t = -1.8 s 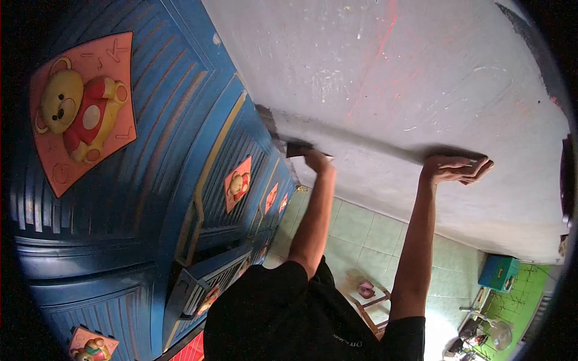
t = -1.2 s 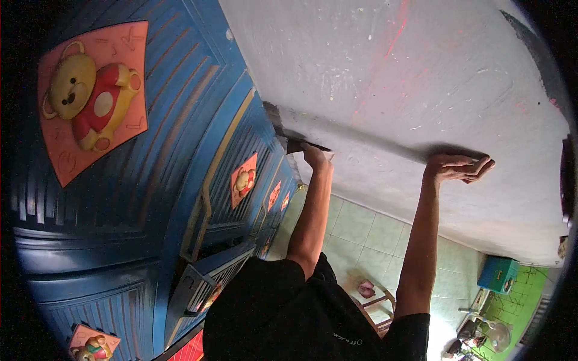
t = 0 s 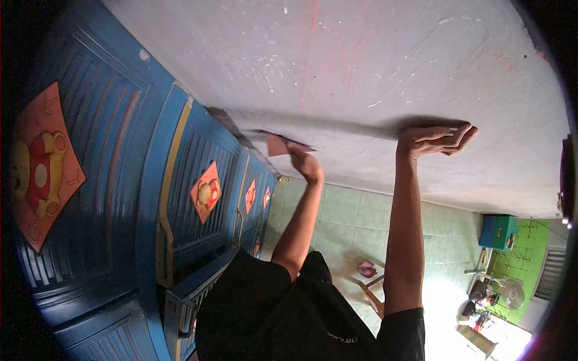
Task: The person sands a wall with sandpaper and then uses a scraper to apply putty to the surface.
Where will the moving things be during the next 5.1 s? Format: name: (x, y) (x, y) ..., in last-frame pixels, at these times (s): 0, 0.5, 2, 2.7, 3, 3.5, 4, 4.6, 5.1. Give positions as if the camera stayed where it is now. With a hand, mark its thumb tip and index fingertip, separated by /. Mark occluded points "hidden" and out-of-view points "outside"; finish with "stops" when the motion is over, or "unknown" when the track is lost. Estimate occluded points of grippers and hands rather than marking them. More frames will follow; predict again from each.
brown sandpaper sheet: (283, 145) (281, 155) (308, 165) (319, 162) (304, 165) (286, 164) (272, 163) (279, 165) (286, 167)
left hand: (297, 143)/(294, 138) (279, 149)/(286, 145) (305, 158)/(311, 155) (310, 156)/(317, 150) (297, 158)/(304, 156) (282, 158)/(287, 156) (270, 159)/(276, 156) (271, 160)/(278, 157) (279, 162)/(284, 157)

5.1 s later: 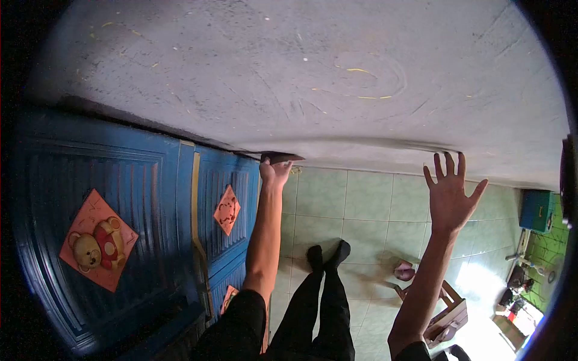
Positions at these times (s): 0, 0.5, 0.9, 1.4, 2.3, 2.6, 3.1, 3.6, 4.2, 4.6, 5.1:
brown sandpaper sheet: (280, 157) (291, 157) (292, 157) (290, 157) (273, 156) (266, 153) (266, 154) (285, 157) (276, 149) (297, 156) (296, 155)
left hand: (268, 152)/(276, 143) (279, 152)/(286, 143) (281, 152)/(289, 145) (278, 152)/(285, 145) (262, 149)/(270, 143) (253, 146)/(262, 137) (252, 147)/(262, 136) (271, 150)/(283, 137) (263, 141)/(271, 129) (279, 148)/(287, 136) (280, 149)/(290, 138)

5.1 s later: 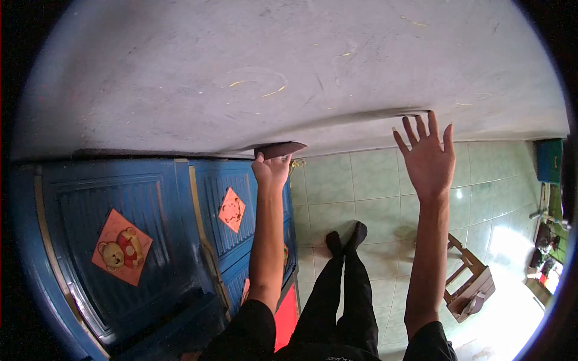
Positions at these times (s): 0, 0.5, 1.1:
brown sandpaper sheet: (278, 150) (266, 151) (290, 137)
left hand: (263, 147)/(270, 135) (249, 147)/(258, 130) (280, 134)/(290, 122)

